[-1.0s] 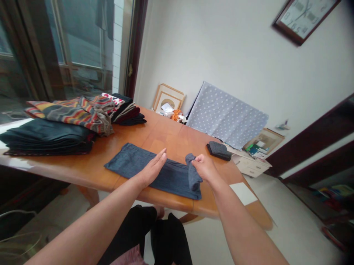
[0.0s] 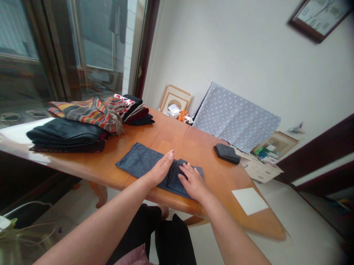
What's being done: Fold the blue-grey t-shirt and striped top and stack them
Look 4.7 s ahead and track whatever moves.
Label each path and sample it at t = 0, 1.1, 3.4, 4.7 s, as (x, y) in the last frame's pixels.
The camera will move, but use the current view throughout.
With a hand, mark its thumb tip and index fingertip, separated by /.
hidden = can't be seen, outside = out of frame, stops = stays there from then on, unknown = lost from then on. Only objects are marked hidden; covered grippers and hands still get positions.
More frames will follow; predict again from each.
blue-grey t-shirt: (158, 169) (160, 169) (188, 180) (192, 181)
left hand: (173, 156)/(174, 151) (176, 177)/(182, 170) (188, 159)/(183, 163) (190, 172)/(190, 169)
right hand: (181, 175)/(180, 167) (195, 182)/(195, 172) (200, 174)/(199, 168) (211, 175)/(208, 166)

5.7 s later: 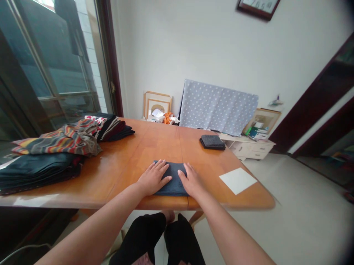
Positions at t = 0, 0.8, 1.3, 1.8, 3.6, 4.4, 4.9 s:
blue-grey t-shirt: (173, 179) (169, 181) (169, 180) (184, 169) (218, 136) stops
left hand: (171, 178)/(170, 166) (160, 176)/(153, 175) (158, 176)/(154, 174) (168, 162)/(166, 156) (208, 138)/(205, 132) (206, 136)/(205, 130) (208, 135)/(207, 136)
right hand: (181, 171)/(184, 165) (183, 179)/(187, 179) (184, 176)/(185, 178) (195, 166)/(198, 166) (224, 138)/(224, 137) (224, 135)/(223, 131) (214, 137)/(214, 135)

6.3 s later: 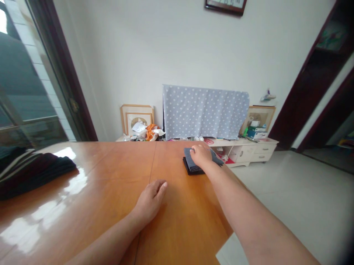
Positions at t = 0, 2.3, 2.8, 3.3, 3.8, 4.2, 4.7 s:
left hand: (167, 184)/(168, 186) outside outside outside outside outside outside
right hand: (191, 151)/(191, 151) (153, 243)/(153, 221) (157, 240)/(155, 223) (156, 241)/(156, 229) (141, 262)/outside outside outside

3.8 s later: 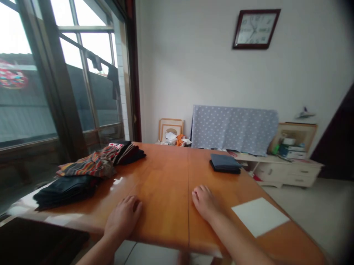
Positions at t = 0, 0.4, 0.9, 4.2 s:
right hand: (195, 192)/(196, 196) (191, 195)/(192, 198) (185, 201)/(186, 203) (185, 203)/(188, 209)

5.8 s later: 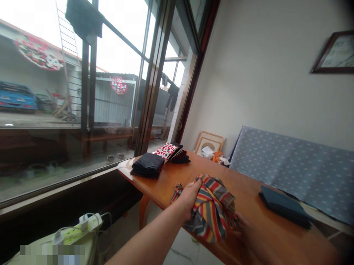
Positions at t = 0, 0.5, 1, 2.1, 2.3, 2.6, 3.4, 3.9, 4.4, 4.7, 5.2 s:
multicolored striped top: (210, 208) (219, 227) (218, 252) outside outside outside outside outside outside outside outside
left hand: (203, 179)/(209, 186) (204, 192)/(212, 201) (199, 213)/(202, 213) (230, 258)/(218, 261) outside (211, 252)/(204, 250) (193, 193)/(189, 191) outside (211, 202)/(219, 211) (211, 199)/(218, 210) unknown

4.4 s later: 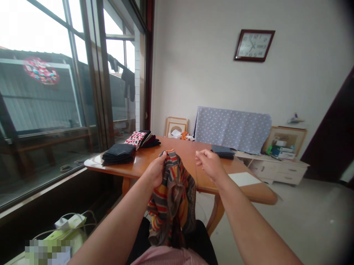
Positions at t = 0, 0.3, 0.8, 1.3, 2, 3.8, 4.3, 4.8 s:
multicolored striped top: (173, 197) (169, 198) (172, 187) (174, 185) (155, 201) (174, 183) (187, 187) (179, 147)
right hand: (196, 151)/(196, 158) (177, 175)/(182, 181) (193, 137)/(189, 140) (199, 134)/(195, 136) (166, 173)/(163, 162) (221, 148)/(223, 154) (225, 162)/(223, 167) (211, 136)/(216, 133)

